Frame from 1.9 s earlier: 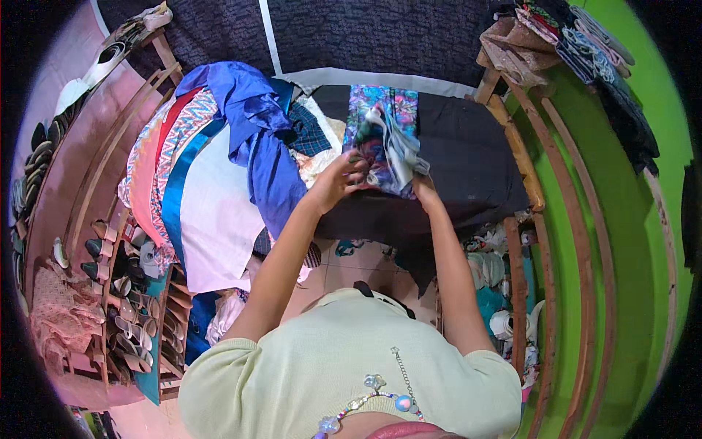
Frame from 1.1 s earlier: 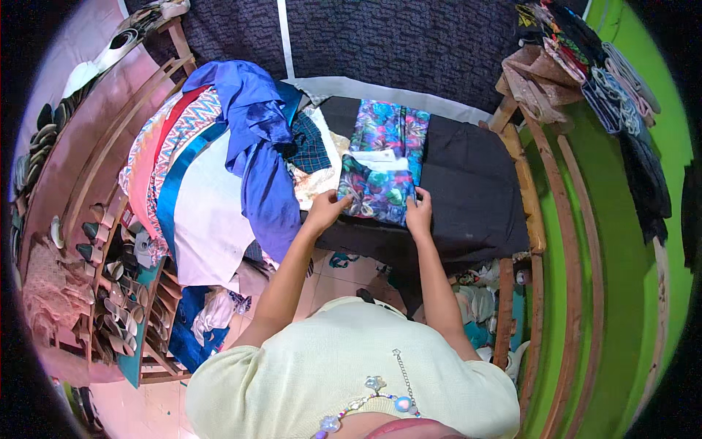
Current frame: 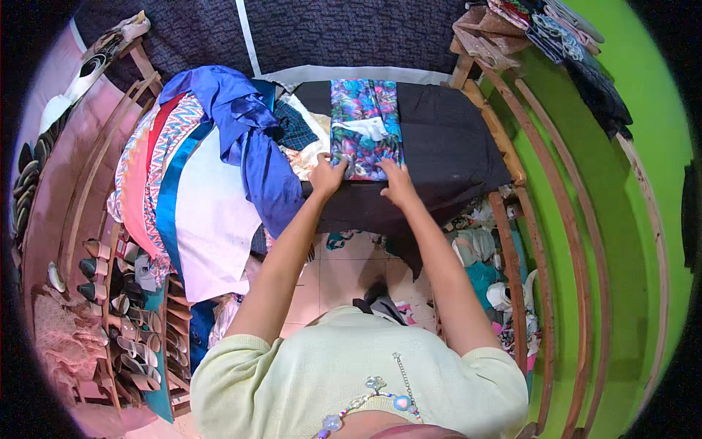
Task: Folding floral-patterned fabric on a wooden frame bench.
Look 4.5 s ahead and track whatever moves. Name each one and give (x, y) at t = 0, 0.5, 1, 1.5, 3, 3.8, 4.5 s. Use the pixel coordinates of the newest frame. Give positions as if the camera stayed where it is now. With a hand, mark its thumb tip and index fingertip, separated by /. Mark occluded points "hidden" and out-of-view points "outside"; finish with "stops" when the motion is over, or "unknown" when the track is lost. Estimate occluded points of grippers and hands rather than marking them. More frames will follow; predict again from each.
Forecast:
blue floral fabric: (366, 130) (365, 132) (364, 130) (363, 132) (355, 152) (348, 159) (350, 143)
left hand: (343, 162)/(325, 158) (344, 181)/(343, 160) (340, 167)/(344, 155) (332, 170)/(339, 159) (326, 204)/(340, 184) (321, 226)/(328, 208) (324, 180)/(311, 161)
right hand: (385, 192)/(379, 164) (394, 194)/(394, 162) (390, 188)/(395, 162) (387, 188)/(388, 165) (391, 211)/(383, 193) (384, 213)/(381, 206) (374, 180)/(388, 167)

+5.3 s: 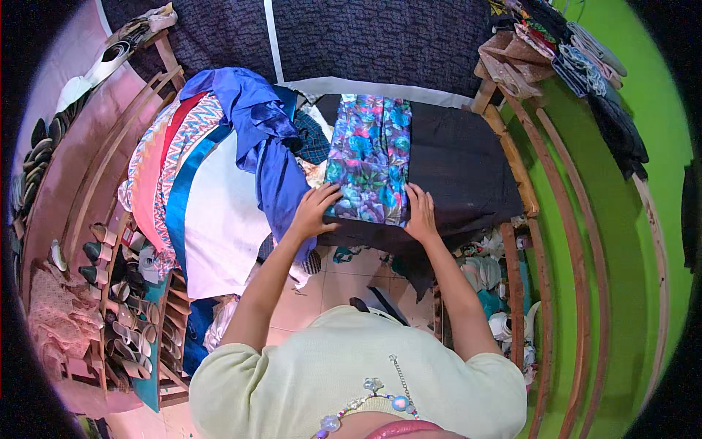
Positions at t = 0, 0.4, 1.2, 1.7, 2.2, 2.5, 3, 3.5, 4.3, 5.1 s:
blue floral fabric: (371, 160) (370, 151) (367, 169) (368, 144) (372, 141) (373, 140) (374, 141) (375, 122) (380, 136) (375, 150)
left hand: (337, 217)/(340, 193) (328, 196)/(334, 180) (324, 219)/(330, 210) (340, 155)/(333, 155) (334, 161)/(326, 145) (346, 171)/(338, 149) (338, 182)/(344, 161) (337, 125)/(323, 124) (346, 166)/(348, 154) (340, 180)/(327, 172)
right hand: (407, 213)/(408, 186) (400, 197)/(390, 181) (394, 231)/(394, 214) (400, 165)/(399, 174) (396, 166)/(401, 166) (405, 167)/(413, 160) (415, 182)/(414, 159) (395, 155)/(401, 133) (413, 167)/(411, 158) (411, 189)/(415, 188)

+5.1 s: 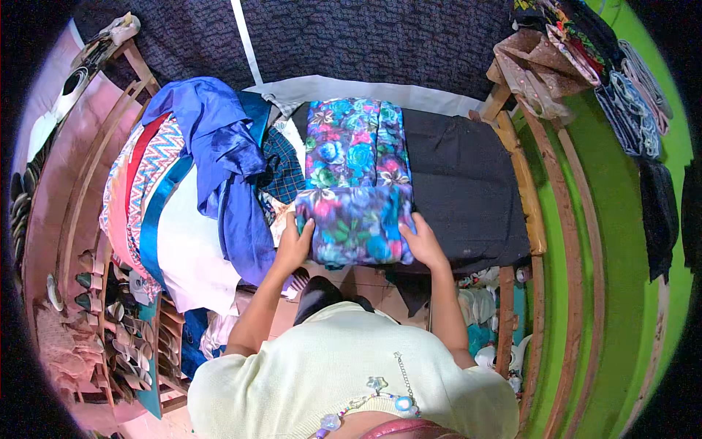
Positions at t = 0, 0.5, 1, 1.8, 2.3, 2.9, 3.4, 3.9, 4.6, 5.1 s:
blue floral fabric: (356, 187) (357, 184) (356, 183) (345, 188) (347, 181) (346, 184) (349, 189) (352, 202) (352, 194) (360, 221)
left hand: (313, 226)/(300, 213) (320, 264)/(314, 226) (314, 236)/(321, 211) (293, 238)/(297, 230) (312, 215)/(288, 196) (305, 256)/(307, 219) (312, 255)/(315, 234) (303, 218)/(289, 202) (306, 246)/(311, 222) (302, 220)/(301, 216)
right hand: (397, 235)/(403, 230) (426, 234)/(422, 215) (413, 226)/(404, 198) (385, 244)/(386, 239) (386, 217)/(404, 205) (418, 228)/(407, 203) (396, 237)/(394, 224) (417, 224)/(419, 215) (400, 229)/(398, 205) (409, 230)/(410, 225)

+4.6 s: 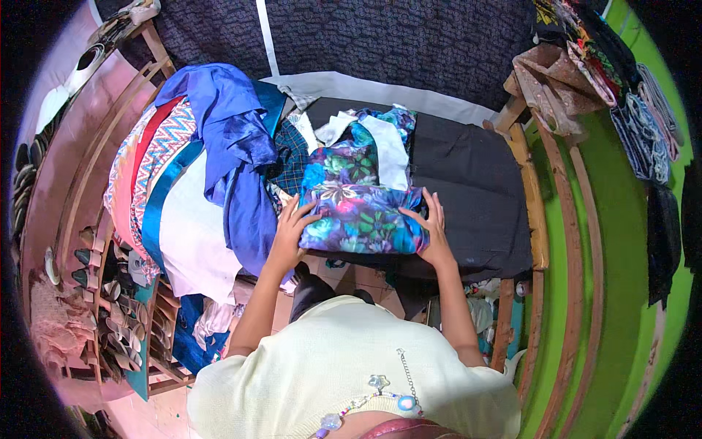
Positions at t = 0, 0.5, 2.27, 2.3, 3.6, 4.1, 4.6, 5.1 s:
blue floral fabric: (362, 192) (367, 220) (374, 199) (373, 198) (434, 301) (640, 308) (678, 195) (672, 200)
left hand: (311, 240)/(318, 217) (309, 214)/(308, 210) (367, 232)/(366, 238) (364, 234)/(365, 239) (412, 281)/(425, 285) (667, 196)/(666, 211) unknown
right hand: (407, 232)/(407, 207) (415, 233)/(417, 228) (423, 204)/(440, 207) (423, 204)/(441, 207) (429, 337)/(452, 329) (651, 353)/(661, 330) unknown

